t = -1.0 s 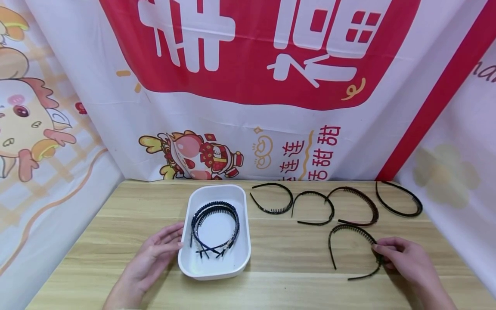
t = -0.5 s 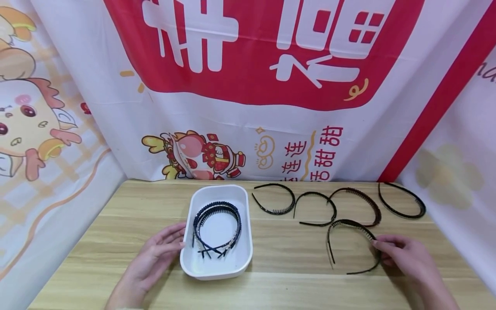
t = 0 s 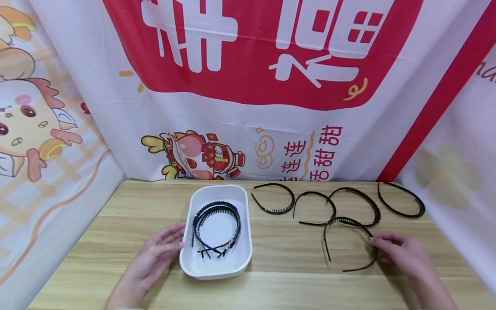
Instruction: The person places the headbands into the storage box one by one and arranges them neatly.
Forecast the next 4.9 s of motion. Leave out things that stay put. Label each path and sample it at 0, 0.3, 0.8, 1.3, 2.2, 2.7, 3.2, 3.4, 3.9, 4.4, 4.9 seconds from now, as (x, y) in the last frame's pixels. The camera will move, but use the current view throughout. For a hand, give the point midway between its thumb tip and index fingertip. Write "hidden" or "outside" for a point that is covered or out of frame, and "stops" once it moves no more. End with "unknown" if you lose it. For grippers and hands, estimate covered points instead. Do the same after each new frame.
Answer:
black toothed headband: (350, 243) (350, 243) (348, 243) (341, 237) (297, 218) (274, 213) (262, 212) (258, 211) (240, 210) (223, 214) (218, 218)
right hand: (364, 237) (363, 237) (362, 237) (356, 230) (310, 206) (285, 197) (274, 196) (271, 195) (252, 193) (234, 196) (225, 197)

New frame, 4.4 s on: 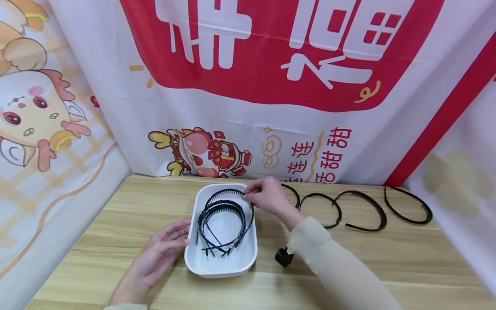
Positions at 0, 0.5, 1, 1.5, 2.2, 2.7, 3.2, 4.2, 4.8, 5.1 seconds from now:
black toothed headband: (229, 214) (223, 217) stops
right hand: (240, 196) (231, 196) (225, 196) (225, 197) (224, 198) (226, 195) (226, 195) (226, 197) (227, 196) (231, 198)

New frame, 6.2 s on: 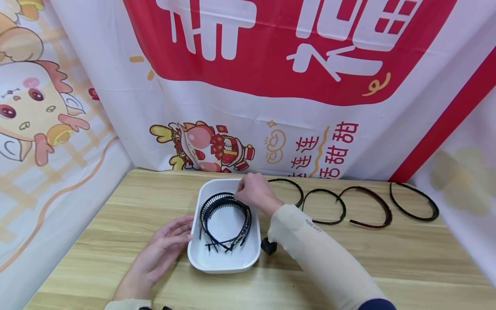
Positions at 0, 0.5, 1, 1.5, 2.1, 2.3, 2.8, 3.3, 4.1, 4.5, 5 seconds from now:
right hand: (233, 197) (233, 196) (237, 189) (258, 188) (285, 197) (287, 200) (289, 203) (287, 203) (291, 202) (293, 202) (296, 199)

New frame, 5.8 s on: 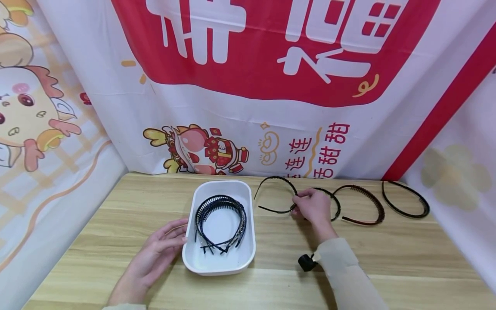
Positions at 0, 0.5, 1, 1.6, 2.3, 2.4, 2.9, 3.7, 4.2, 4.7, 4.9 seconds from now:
thin black toothed headband: (277, 195) (276, 191) (275, 190) (272, 188) (256, 193) (253, 193) (239, 200) (226, 207) (221, 213) stops
right hand: (291, 196) (292, 191) (290, 188) (287, 185) (269, 181) (266, 181) (252, 184) (237, 191) (230, 195) stops

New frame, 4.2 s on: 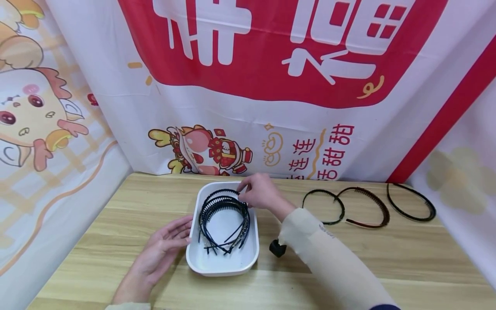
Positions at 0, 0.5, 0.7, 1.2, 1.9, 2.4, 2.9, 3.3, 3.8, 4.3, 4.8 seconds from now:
right hand: (234, 195) (233, 198) (233, 197) (234, 197) (236, 195) (243, 196) (267, 198) (289, 202) (318, 205) (351, 209) (375, 220)

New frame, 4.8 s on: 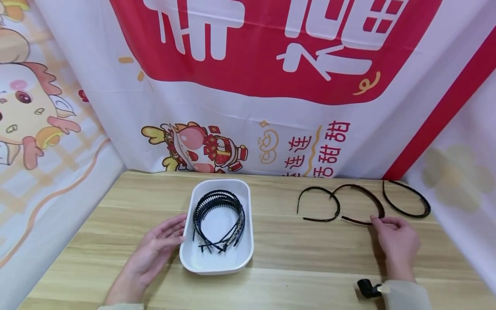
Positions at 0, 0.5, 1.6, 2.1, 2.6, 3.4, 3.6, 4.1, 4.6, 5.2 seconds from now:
brown toothed headband: (360, 204) (362, 205) (364, 206) (364, 200) (355, 195) (342, 193) (336, 191) (316, 185) (293, 184) (273, 186)
right hand: (371, 218) (376, 220) (380, 221) (378, 218) (370, 211) (359, 209) (354, 204) (335, 196) (313, 191) (294, 188)

